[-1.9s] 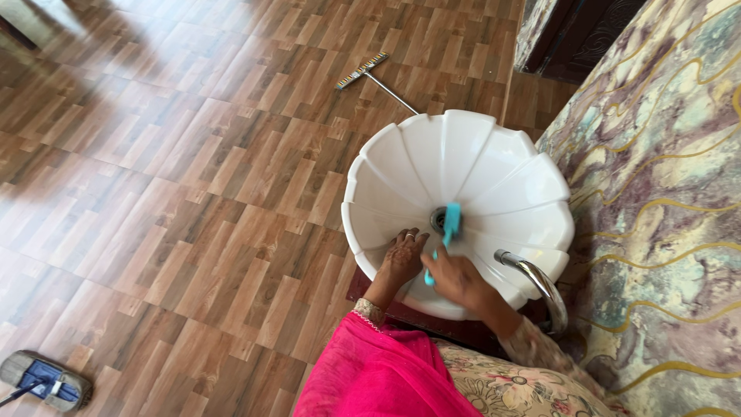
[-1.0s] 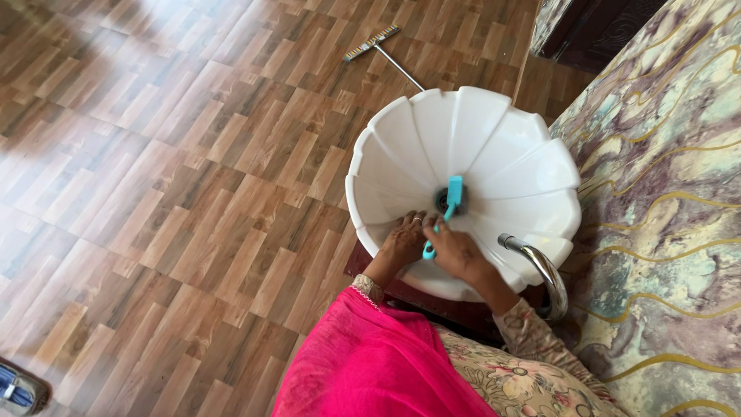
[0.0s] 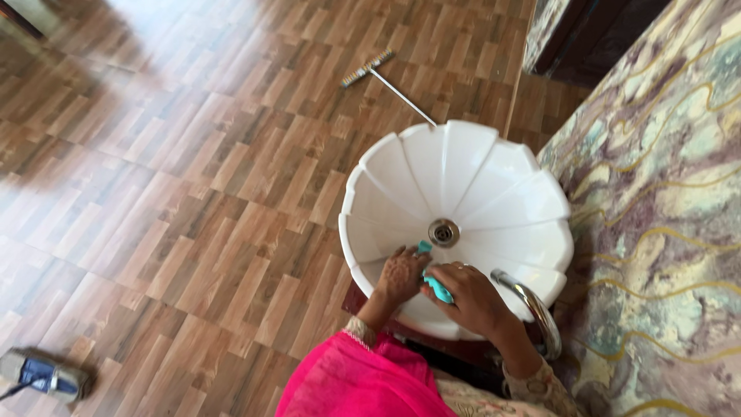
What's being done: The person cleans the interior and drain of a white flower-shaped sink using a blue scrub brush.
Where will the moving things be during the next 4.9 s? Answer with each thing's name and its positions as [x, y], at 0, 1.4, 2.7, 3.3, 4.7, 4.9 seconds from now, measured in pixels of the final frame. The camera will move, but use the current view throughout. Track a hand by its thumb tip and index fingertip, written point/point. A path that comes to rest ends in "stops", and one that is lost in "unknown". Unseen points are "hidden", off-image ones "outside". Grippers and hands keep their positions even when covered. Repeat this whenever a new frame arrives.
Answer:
blue scrub brush: [431, 278] [439, 264] [433, 268] [428, 262] [425, 272] [416, 244]
left hand: [426, 278]/[428, 259] [438, 282]/[444, 258] [442, 302]/[450, 280] [430, 284]/[443, 277] [435, 295]/[439, 281] [436, 282]/[439, 267]
right hand: [424, 292]/[429, 275] [435, 281]/[436, 269] [419, 309]/[418, 299] [428, 304]/[424, 271] [420, 300]/[406, 268] [402, 288]/[393, 257]

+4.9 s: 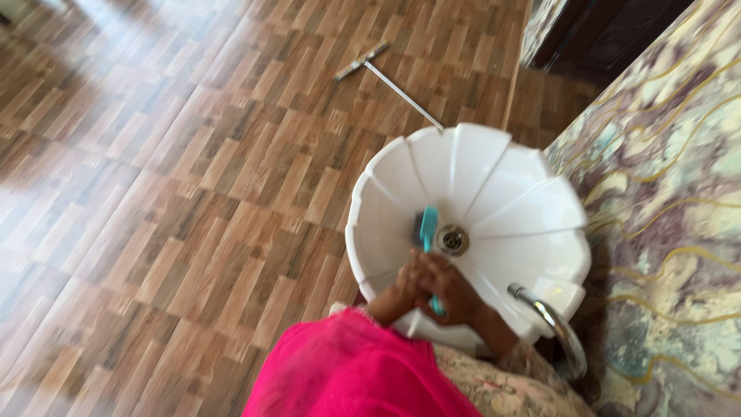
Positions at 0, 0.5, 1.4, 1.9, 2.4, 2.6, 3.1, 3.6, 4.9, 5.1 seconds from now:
blue scrub brush: [428, 255] [441, 266] [457, 291] [442, 266] [442, 260] [444, 260] [445, 257] [447, 257] stops
left hand: [445, 287]/[449, 272] [453, 281]/[455, 265] [465, 309]/[466, 302] [449, 290]/[455, 279] [446, 288]/[451, 273] [445, 286]/[450, 270] [445, 287]/[450, 268] [447, 286]/[453, 264] [453, 290]/[462, 268] [457, 291]/[466, 267]
right hand: [415, 301]/[405, 269] [438, 293]/[419, 265] [455, 298]/[439, 274] [425, 293]/[422, 269] [420, 299]/[416, 275] [422, 300]/[418, 275] [422, 298]/[417, 273] [424, 299]/[419, 272] [420, 298]/[417, 274] [417, 299]/[416, 273]

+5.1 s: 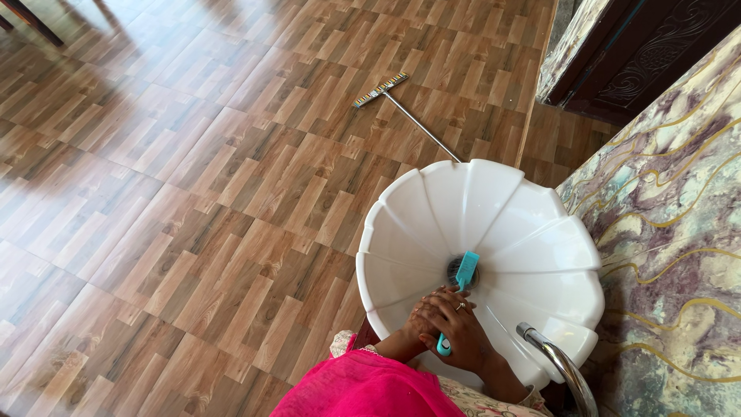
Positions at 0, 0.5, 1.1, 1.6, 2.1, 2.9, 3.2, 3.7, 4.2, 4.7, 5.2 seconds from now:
blue scrub brush: [457, 298] [463, 299] [462, 298] [458, 293] [462, 292] [452, 287] [451, 286] [451, 289] [465, 310] [474, 302] [498, 346]
left hand: [461, 330]/[472, 306] [468, 317]/[479, 297] [458, 316]/[469, 298] [452, 296]/[459, 267] [459, 295]/[436, 253] [451, 288]/[439, 256] [446, 286]/[440, 257] [452, 304]/[460, 278] [466, 326]/[474, 307] [472, 315]/[480, 295] [477, 327]/[486, 297]
right hand: [420, 336]/[420, 308] [446, 341]/[439, 313] [445, 333]/[445, 306] [460, 324]/[470, 285] [462, 314]/[474, 281] [461, 306]/[483, 276] [460, 306]/[479, 275] [451, 316]/[458, 290] [471, 346]/[464, 340] [523, 320]/[487, 308] [545, 365]/[509, 367]

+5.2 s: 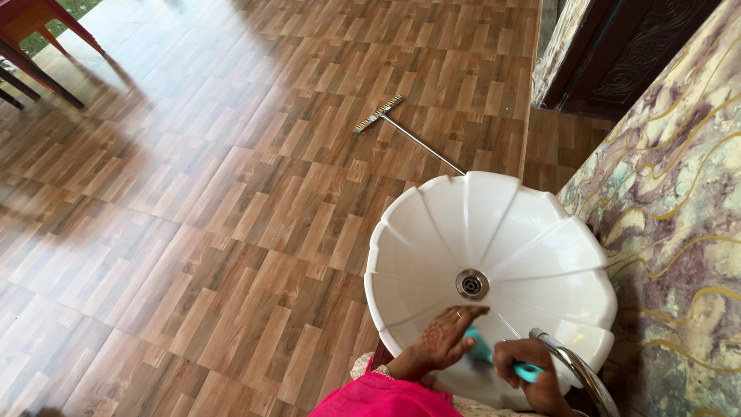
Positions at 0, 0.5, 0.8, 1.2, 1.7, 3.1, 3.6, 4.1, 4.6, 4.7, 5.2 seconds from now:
blue scrub brush: [498, 357] [477, 316] [470, 343] [460, 360] [469, 316] stops
left hand: [476, 338]/[483, 308] [449, 304]/[464, 289] [441, 295]/[458, 291] [439, 294]/[454, 292] [445, 304]/[455, 295] [450, 315]/[453, 298] [448, 308]/[446, 310] [447, 303]/[444, 313] [446, 305]/[448, 309] stops
right hand: [545, 373]/[512, 378] [457, 353]/[461, 356] [465, 377]/[471, 373] [456, 386]/[465, 384] [448, 365]/[460, 356] [460, 379]/[461, 363] [438, 374]/[441, 361] [431, 372]/[433, 359] [432, 374]/[433, 362] stops

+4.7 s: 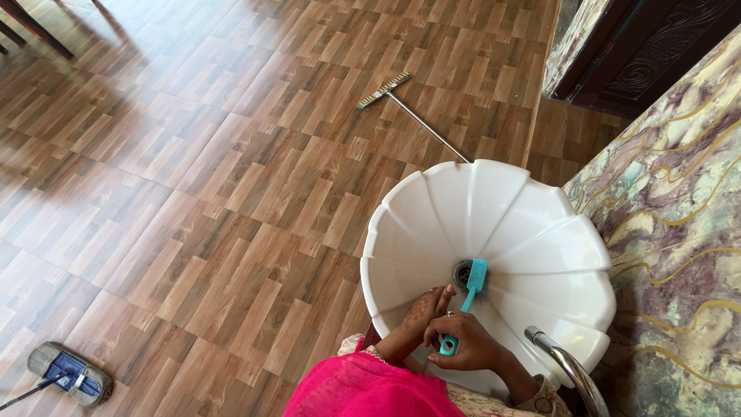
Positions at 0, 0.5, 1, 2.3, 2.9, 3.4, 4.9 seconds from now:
blue scrub brush: [467, 305] [468, 305] [464, 339] [465, 316] [455, 359] [460, 315] [455, 347]
left hand: [449, 290]/[451, 294] [451, 290]/[453, 296] [454, 294]/[450, 295] [445, 290]/[450, 287] [446, 287]/[450, 285] [436, 280]/[441, 275] [435, 278]/[438, 271]
right hand: [432, 359]/[433, 347] [437, 358]/[437, 347] [479, 397]/[468, 379] [442, 358]/[454, 352] [480, 410]/[490, 395] [454, 370]/[461, 351] [461, 371]/[460, 369]

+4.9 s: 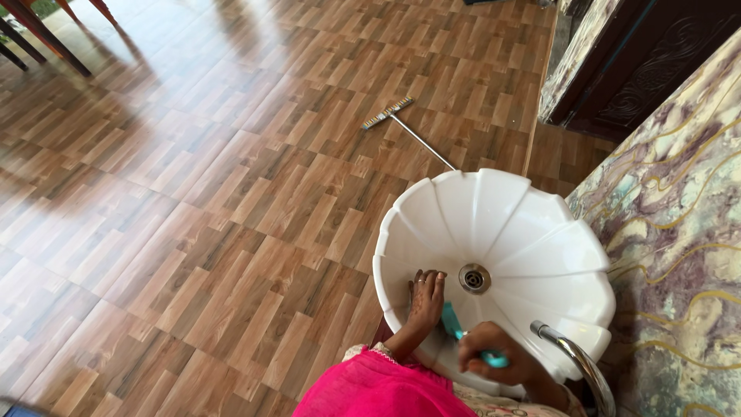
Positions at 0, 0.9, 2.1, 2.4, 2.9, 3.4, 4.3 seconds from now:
blue scrub brush: [465, 337] [450, 326] [477, 313] [482, 306] [472, 305] [474, 287] [474, 297]
left hand: [441, 279]/[443, 274] [440, 276]/[424, 261] [479, 333]/[483, 320] [477, 332]/[485, 315] [469, 328]/[480, 314] [486, 318]/[486, 306] [478, 327]/[478, 313]
right hand: [473, 358]/[470, 358] [454, 366]/[459, 363] [488, 344]/[474, 331] [484, 341]/[462, 315] [475, 342]/[452, 317] [487, 330]/[460, 290] [480, 336]/[454, 296]

